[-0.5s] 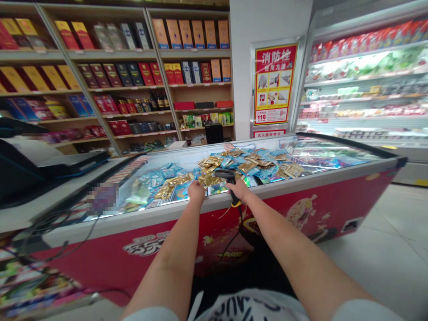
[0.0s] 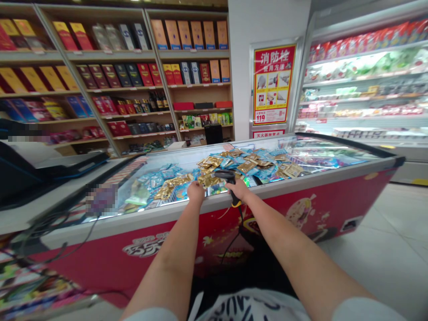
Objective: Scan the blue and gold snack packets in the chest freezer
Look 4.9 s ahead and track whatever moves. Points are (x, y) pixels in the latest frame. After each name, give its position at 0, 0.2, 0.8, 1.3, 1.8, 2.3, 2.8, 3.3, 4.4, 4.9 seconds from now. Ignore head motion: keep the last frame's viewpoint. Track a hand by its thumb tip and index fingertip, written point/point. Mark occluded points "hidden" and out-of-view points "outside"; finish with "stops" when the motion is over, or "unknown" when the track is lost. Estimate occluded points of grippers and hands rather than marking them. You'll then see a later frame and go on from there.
gold snack packet: (209, 179) (209, 179) (208, 179) (187, 181) (182, 179) (182, 179) (182, 179) (182, 179) hidden hidden
gold snack packet: hidden hidden hidden hidden hidden hidden (206, 166) (206, 166) (197, 171) (198, 173)
left hand: (200, 186)/(203, 186) (200, 186)/(203, 186) (200, 186)/(202, 186) (187, 185)/(183, 177) (196, 185)/(191, 179) unknown
right hand: (226, 185)/(225, 187) (226, 186)/(226, 189) (226, 186)/(227, 190) (226, 186)/(227, 189) (226, 186)/(227, 189) (226, 186)/(227, 188) (229, 179)/(230, 181) (230, 179)/(231, 180) (228, 181)/(229, 182) (228, 181)/(228, 183)

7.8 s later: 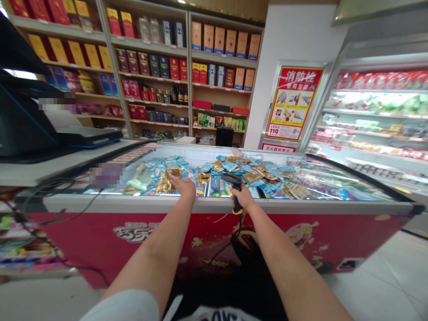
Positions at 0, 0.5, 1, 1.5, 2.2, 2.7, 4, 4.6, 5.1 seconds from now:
blue snack packet: hidden hidden hidden hidden (215, 181) (215, 181) (214, 181) (202, 174) (174, 173)
left hand: (185, 179)/(170, 174) (184, 180)/(166, 176) (185, 181)/(171, 177) (205, 179)/(202, 174) (211, 177)/(210, 178) (215, 187)/(202, 182) (210, 183)/(211, 184) (198, 179)/(196, 174) (173, 179)/(165, 174)

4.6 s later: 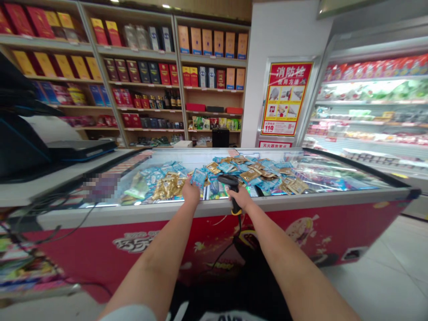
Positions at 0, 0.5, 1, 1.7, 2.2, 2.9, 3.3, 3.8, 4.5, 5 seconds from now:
blue snack packet: (199, 177) (170, 179) (169, 180) (169, 180) (169, 180) (169, 180) (169, 180) (169, 180) hidden hidden
gold snack packet: (199, 175) (199, 175) (199, 175) (200, 174) (202, 177) (206, 180) (206, 180) (203, 179) (179, 177) (176, 174)
left hand: (195, 183)/(193, 178) (170, 185)/(161, 181) (195, 181)/(195, 178) (206, 177)/(198, 178) unknown

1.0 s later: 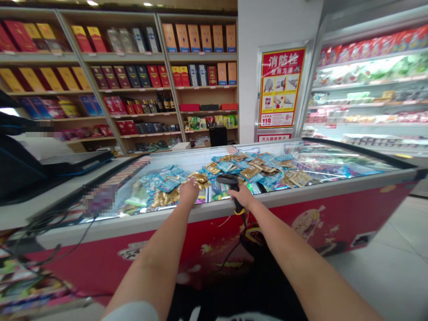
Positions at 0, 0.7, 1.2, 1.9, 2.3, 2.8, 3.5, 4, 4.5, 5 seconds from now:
gold snack packet: (199, 178) (198, 176) (201, 178) (206, 182) (205, 181) (203, 181) (178, 181) stops
left hand: (195, 184)/(194, 180) (206, 178)/(198, 179) unknown

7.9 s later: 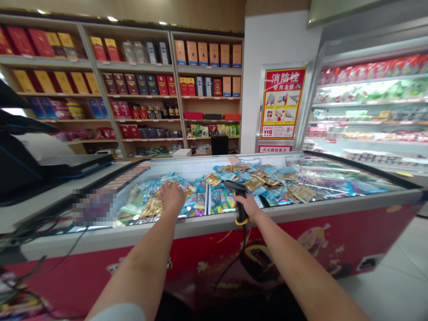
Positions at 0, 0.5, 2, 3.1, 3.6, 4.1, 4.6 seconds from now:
gold snack packet: (165, 188) (176, 192) hidden hidden hidden hidden hidden
gold snack packet: (213, 180) (212, 179) (203, 187) (210, 194) (194, 189) (170, 187) (170, 188)
left hand: (181, 189)/(179, 184) (214, 186)/(214, 185) (197, 196)/(195, 193) (200, 198)/(200, 193) (185, 193)/(184, 189) (183, 194)/(174, 191) (222, 180)/(213, 174)
right hand: (234, 197)/(234, 200) (231, 200)/(231, 202) (230, 204)/(230, 205) (232, 205)/(233, 208) (231, 205)/(233, 208) (231, 203)/(231, 203) (235, 198)/(235, 200)

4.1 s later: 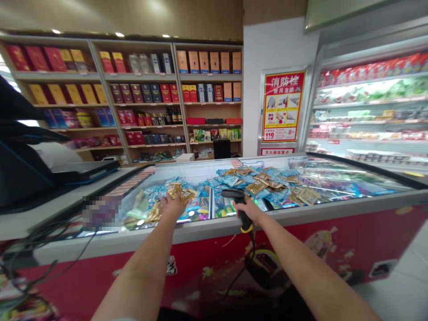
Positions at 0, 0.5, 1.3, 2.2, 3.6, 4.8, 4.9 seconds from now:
black and yellow barcode scanner: (237, 198) (243, 194) (240, 196) (239, 198) (239, 198) (262, 189) (263, 189)
blue snack packet: (214, 183) (214, 183) hidden (213, 194) hidden (182, 199) (182, 199)
left hand: (187, 198)/(178, 195) (226, 183)/(217, 178) unknown
right hand: (235, 206)/(235, 207) (239, 201)/(239, 203) (235, 204)/(236, 206) (235, 205)/(237, 209) (236, 207)/(238, 212) (258, 193)/(258, 199) (259, 192)/(259, 199)

